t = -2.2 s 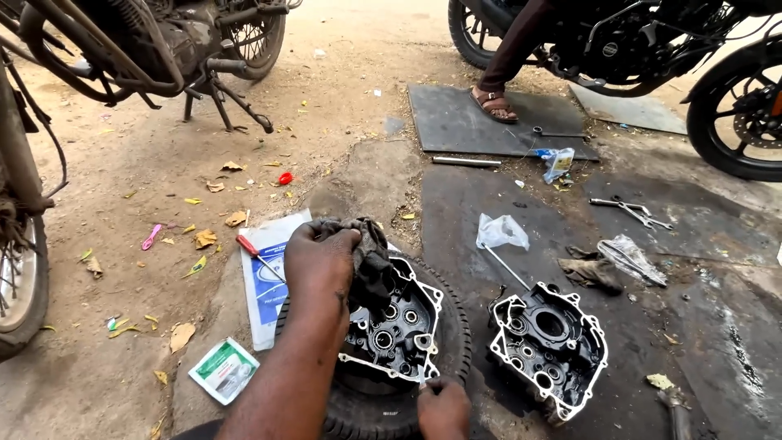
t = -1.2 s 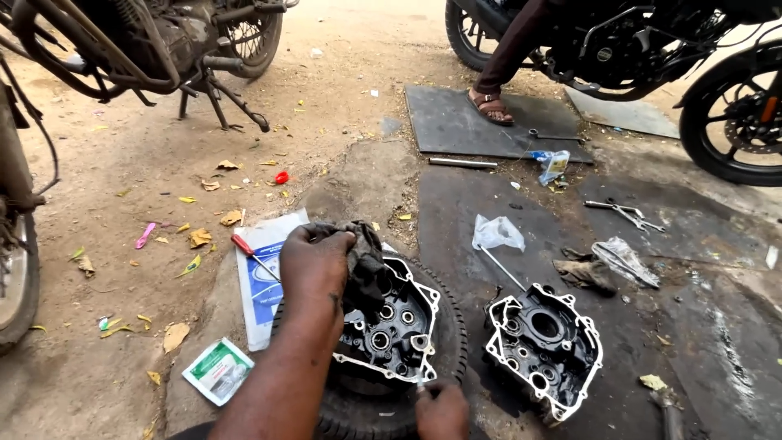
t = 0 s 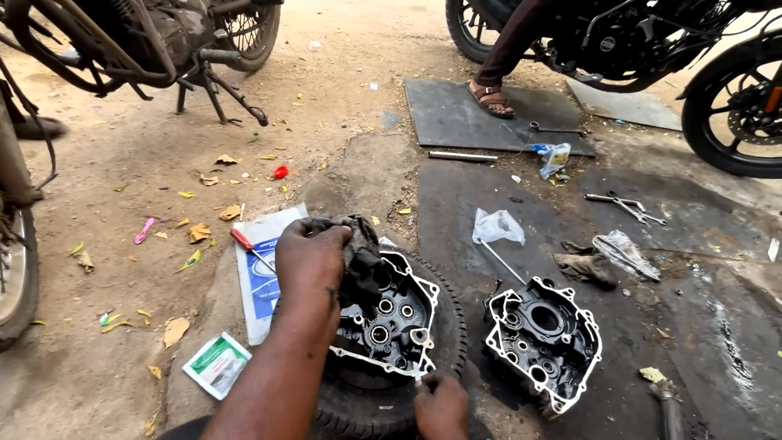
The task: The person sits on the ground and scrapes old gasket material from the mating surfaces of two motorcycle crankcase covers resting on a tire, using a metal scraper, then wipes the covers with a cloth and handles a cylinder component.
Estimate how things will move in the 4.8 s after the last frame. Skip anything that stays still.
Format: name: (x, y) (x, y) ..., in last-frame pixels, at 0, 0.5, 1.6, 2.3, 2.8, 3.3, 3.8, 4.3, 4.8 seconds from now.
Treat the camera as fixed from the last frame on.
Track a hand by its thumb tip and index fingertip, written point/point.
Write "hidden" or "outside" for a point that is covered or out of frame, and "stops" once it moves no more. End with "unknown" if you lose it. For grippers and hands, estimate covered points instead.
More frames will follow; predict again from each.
right hand: (421, 380)/(428, 381) (420, 382)/(426, 381) (426, 379)/(434, 381) (421, 381)/(429, 380) (422, 382)/(430, 383) (422, 389)/(428, 384) (428, 395)/(433, 391) (425, 393)/(431, 391) (420, 394)/(424, 390)

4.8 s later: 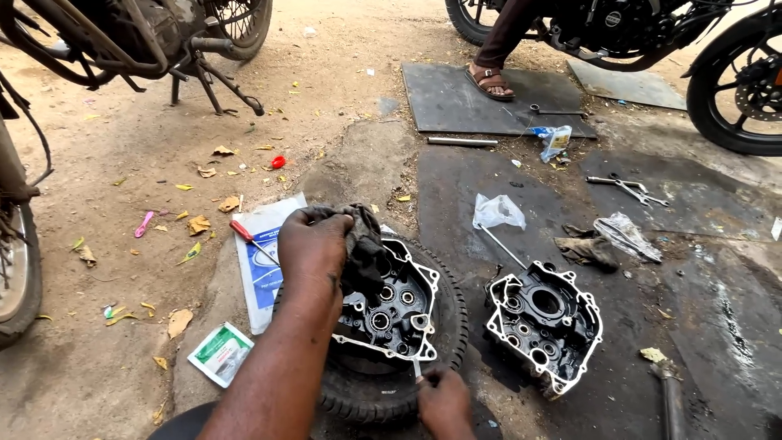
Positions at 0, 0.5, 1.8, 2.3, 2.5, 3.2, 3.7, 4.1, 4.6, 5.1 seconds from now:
thin metal scraper blade: (417, 369) (418, 366) (433, 367) (447, 347) (449, 343) (451, 336) (463, 327) (468, 319) (492, 321) (450, 346)
dark greasy rag: (364, 244) (363, 246) (368, 248) (367, 249) (367, 251) (369, 272) (372, 279) (364, 315) (407, 366) (323, 303)
left hand: (349, 217)/(339, 215) (349, 218)/(341, 217) (352, 222)/(342, 216) (352, 222)/(344, 220) (352, 223)/(345, 221) (351, 233)/(347, 236) (381, 280)/(366, 276) (374, 336)/(367, 323) (431, 347)/(424, 335) (344, 289)/(345, 275)
right hand: (422, 381)/(425, 378) (421, 378)/(427, 379) (432, 378)/(436, 377) (451, 349)/(448, 352) (451, 346)/(448, 350) (454, 337)/(451, 343) (465, 331)/(463, 335) (474, 325)/(467, 326) (495, 325)/(489, 327) (458, 353)/(446, 355)

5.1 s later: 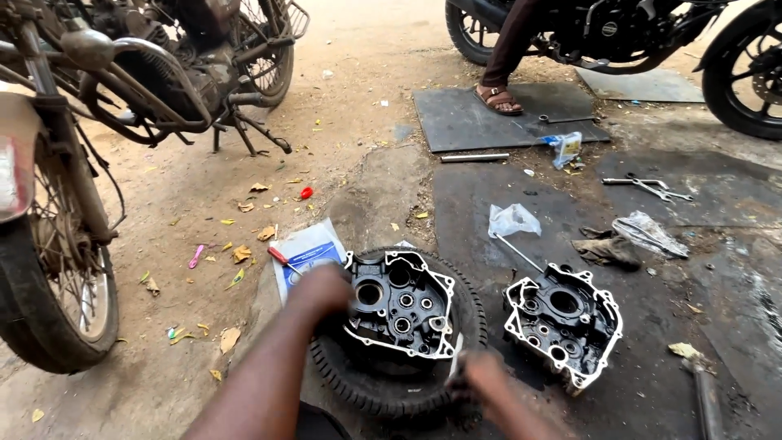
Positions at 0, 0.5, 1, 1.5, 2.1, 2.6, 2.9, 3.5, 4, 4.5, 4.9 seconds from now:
thin metal scraper blade: (457, 352) (435, 365) stops
black crankcase half with small bearings: (395, 304) (385, 304) (380, 305) stops
left hand: (349, 301)/(352, 289) (330, 266)/(315, 257) (333, 267)/(319, 252) (333, 268)/(322, 257) stops
right hand: (465, 359)/(454, 361) (441, 375)/(447, 375) (430, 376)/(433, 379) (433, 372)/(437, 378) (423, 372)/(425, 378) (427, 371)/(430, 376) (429, 374)/(430, 380) stops

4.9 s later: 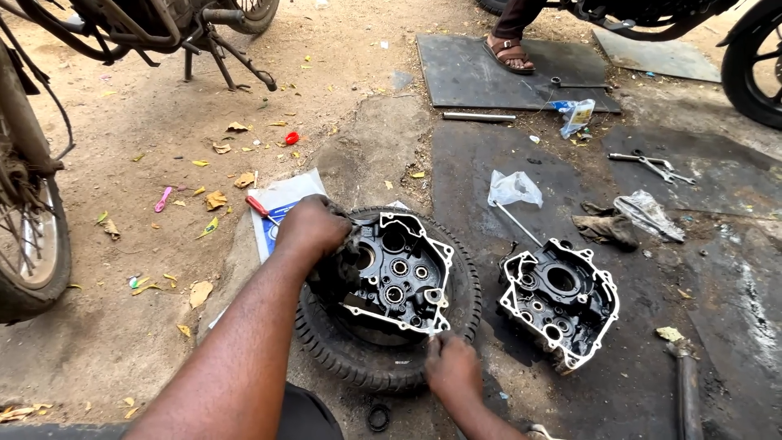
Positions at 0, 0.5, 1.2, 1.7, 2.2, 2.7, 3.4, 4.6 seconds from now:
thin metal scraper blade: (433, 335) (425, 338) (425, 338) (433, 332) (432, 334) (427, 337) (428, 338) (446, 262)
right hand: (434, 343)/(434, 351) (432, 344)/(434, 346) (431, 343)/(432, 347) (432, 339)/(435, 345) (430, 343)/(431, 347) (431, 343)/(435, 348) (431, 345)/(434, 349) (451, 264)/(452, 261)

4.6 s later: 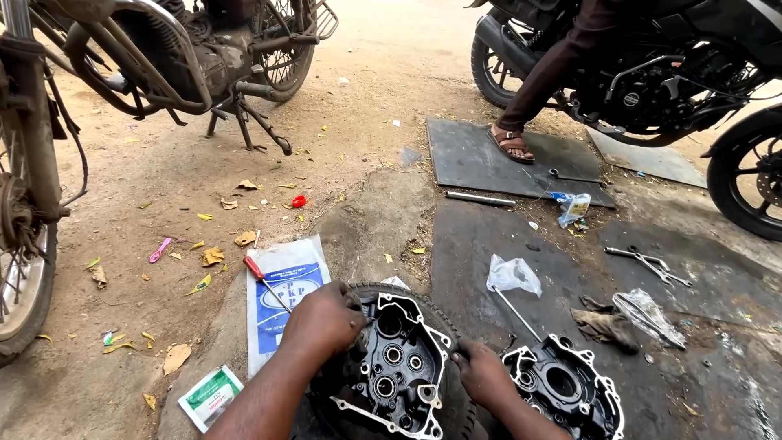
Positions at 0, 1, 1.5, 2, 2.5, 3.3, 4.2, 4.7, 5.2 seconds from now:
thin metal scraper blade: (450, 352) (447, 347) (445, 351) (448, 356) (453, 352) (442, 388) (433, 418) (435, 437) outside
dark greasy rag: (343, 345) (359, 303) (361, 301) (363, 298) (368, 303) (364, 345) (366, 354) (366, 356) (354, 358)
black crankcase half with small bearings: (384, 363) (376, 347) (377, 347) (379, 348) (380, 350) (378, 358) (368, 368) (366, 371) (373, 371)
left hand: (359, 321)/(343, 297) (372, 314)/(356, 291) (373, 315)/(358, 290) (373, 314)/(359, 289) (378, 315)/(364, 290) (376, 317)/(366, 293) (374, 321)/(368, 295) (370, 320)/(365, 299) (365, 321)/(359, 300)
right hand: (454, 355)/(456, 352) (447, 352)/(451, 351) (449, 355)/(454, 356) (448, 356)/(454, 356) (458, 356)/(459, 356) (446, 390)/(452, 396) (442, 431)/(440, 429) outside outside/(433, 437)

